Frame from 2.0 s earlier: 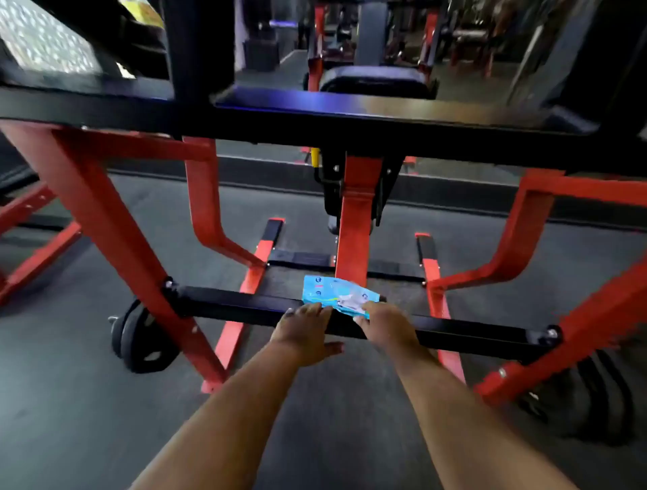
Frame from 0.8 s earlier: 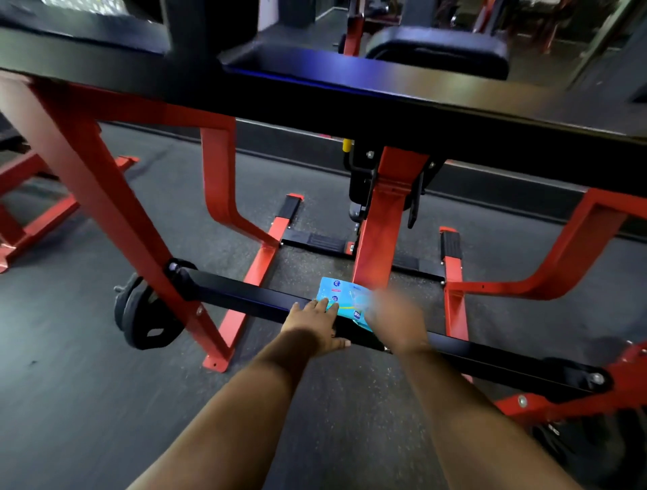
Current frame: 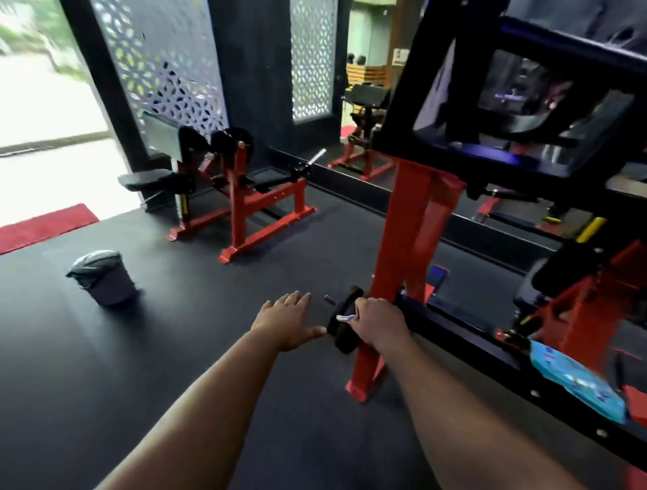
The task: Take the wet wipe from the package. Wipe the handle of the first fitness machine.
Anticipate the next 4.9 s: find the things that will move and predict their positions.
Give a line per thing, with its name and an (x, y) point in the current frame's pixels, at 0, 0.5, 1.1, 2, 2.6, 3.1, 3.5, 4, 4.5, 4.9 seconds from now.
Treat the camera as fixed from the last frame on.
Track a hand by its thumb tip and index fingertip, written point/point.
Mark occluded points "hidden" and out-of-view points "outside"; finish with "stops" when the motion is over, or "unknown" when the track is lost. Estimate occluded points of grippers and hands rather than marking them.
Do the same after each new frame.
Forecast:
white wet wipe: (346, 318) (297, 251) (286, 186) (314, 136) (325, 116) (337, 113) (329, 108) (321, 104) (307, 102) (283, 105)
left hand: (326, 326)/(308, 289) (282, 254)/(272, 229) (274, 186)/(270, 172) (305, 137)/(303, 131) (317, 119)/(315, 115) (329, 115)/(326, 112) (325, 112)/(320, 110) (321, 108)/(314, 107) (308, 108)/(300, 108) (286, 111)/(276, 113)
right hand: (351, 316)/(359, 312) (300, 249)/(307, 249) (290, 183)/(294, 184) (317, 135)/(320, 136) (328, 115)/(330, 116) (340, 112)/(341, 113) (332, 106)/(333, 107) (322, 102)/(323, 103) (309, 100)/(310, 100) (282, 104)/(283, 103)

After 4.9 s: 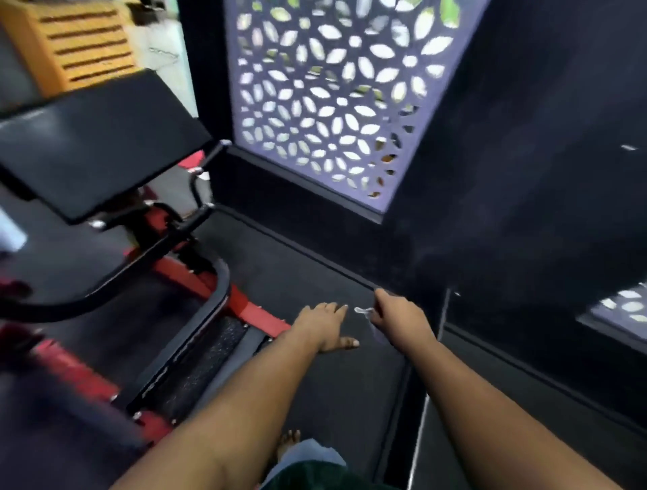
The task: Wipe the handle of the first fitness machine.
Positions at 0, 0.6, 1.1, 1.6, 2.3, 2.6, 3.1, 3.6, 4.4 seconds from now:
white wet wipe: (366, 313) (244, 268) (181, 227) (180, 154) (199, 141) (200, 154) (198, 155) (193, 162) (208, 158)
left hand: (358, 341)/(343, 301) (223, 308)/(189, 286) (155, 249)/(129, 233) (150, 210)/(139, 192) (138, 210)/(134, 192) (157, 207)/(151, 190) (151, 207)/(152, 196) (154, 205)/(154, 200) (155, 205)/(154, 201)
right hand: (370, 309)/(383, 309) (248, 259)/(249, 266) (181, 221)/(176, 216) (189, 157)/(182, 152) (209, 149)/(201, 141) (207, 165)/(198, 156) (203, 166)/(196, 158) (195, 172)/(193, 165) (196, 155)/(204, 155)

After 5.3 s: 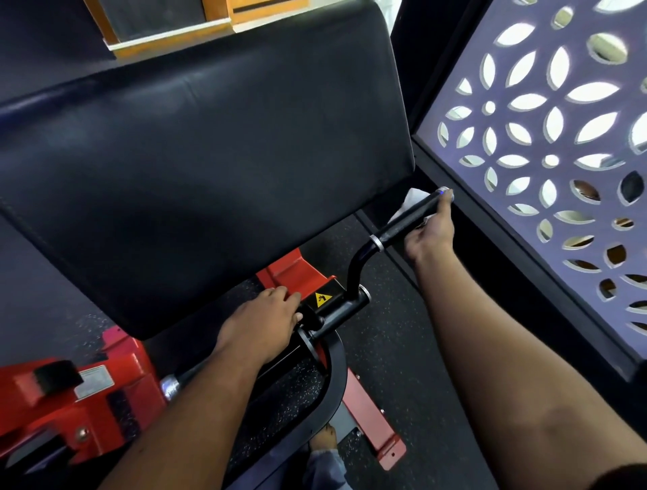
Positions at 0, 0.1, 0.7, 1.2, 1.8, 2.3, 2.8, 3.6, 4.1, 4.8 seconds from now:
white wet wipe: (412, 205) (403, 210) (418, 207) (416, 208) (412, 214) (437, 198) (407, 222) (401, 211) (391, 249) (435, 195)
left hand: (301, 309)/(299, 289) (299, 309)/(299, 288) (298, 311)/(295, 259) (285, 315)/(305, 286) (272, 328)/(251, 322) (271, 326)/(255, 323) (294, 318)/(257, 324) stops
right hand: (442, 189)/(417, 196) (429, 197)/(401, 205) (388, 224)/(406, 206) (384, 240)/(418, 206) (366, 263)/(386, 224) (382, 239)/(410, 205) (379, 230)/(418, 218) (432, 189)/(416, 206) (393, 241)/(385, 238) (391, 243)/(412, 203)

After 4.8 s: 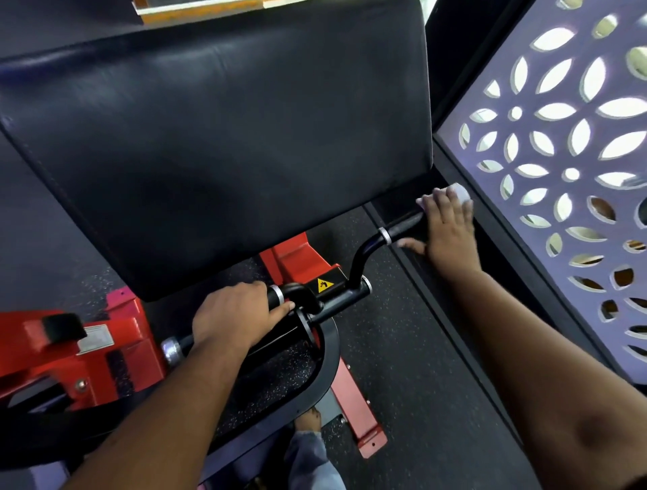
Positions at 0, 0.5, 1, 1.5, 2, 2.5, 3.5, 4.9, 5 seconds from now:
white wet wipe: (450, 196) (344, 260) (269, 295) (219, 319) (223, 319) (250, 305) (246, 307) (200, 333) (224, 320)
left hand: (294, 298)/(259, 299) (277, 309)/(247, 299) (201, 346)/(188, 319) (191, 354)/(183, 323) (190, 351)/(185, 327) (190, 355)/(184, 326) (198, 327)/(203, 318) (175, 358)/(175, 328) (177, 355)/(176, 326)
right hand: (400, 239)/(426, 201) (360, 277)/(338, 250) (261, 317)/(254, 288) (209, 347)/(202, 316) (229, 336)/(213, 308) (225, 324)/(233, 302) (288, 293)/(255, 286) (188, 367)/(189, 327) (219, 341)/(218, 309)

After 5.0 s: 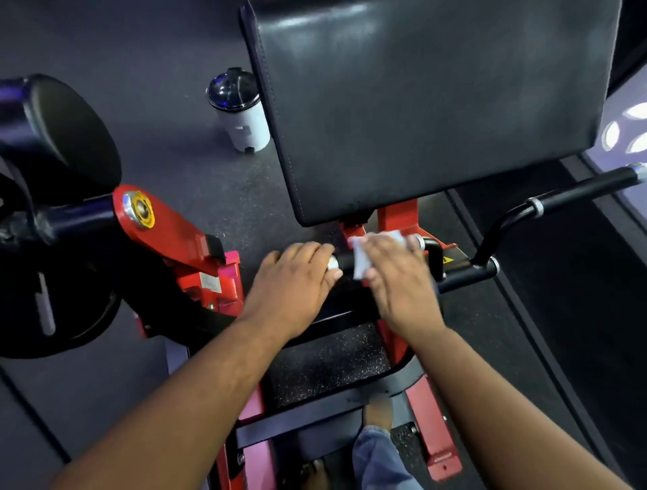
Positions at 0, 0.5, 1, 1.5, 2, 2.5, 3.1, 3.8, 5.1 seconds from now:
white wet wipe: (372, 251) (374, 252) (350, 256) (393, 246) (356, 273) (388, 251) (335, 291) (379, 255) (356, 257)
left hand: (334, 267)/(326, 249) (334, 273)/(325, 250) (327, 294)/(312, 251) (308, 336)/(300, 302) stops
right hand: (369, 266)/(363, 242) (373, 258)/(370, 239) (348, 282)/(342, 249) (369, 264)/(382, 237) (366, 296)/(349, 273) (427, 240)/(399, 226) (343, 275)/(332, 277) (337, 278)/(359, 244) (314, 306)/(340, 246)

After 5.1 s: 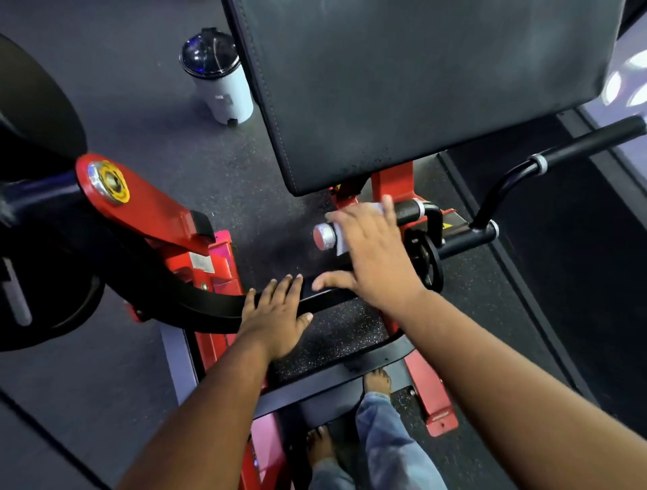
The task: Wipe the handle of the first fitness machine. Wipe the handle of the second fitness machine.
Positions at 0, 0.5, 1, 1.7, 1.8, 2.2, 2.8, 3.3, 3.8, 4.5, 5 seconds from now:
white wet wipe: (354, 224) (366, 230) (350, 449) outside outside hidden hidden hidden hidden hidden hidden
left hand: (309, 308)/(298, 272) (314, 325)/(294, 276) outside/(277, 473) outside outside unknown
right hand: (313, 278)/(336, 214) (382, 252)/(355, 223) (355, 455)/(340, 441) outside outside unknown

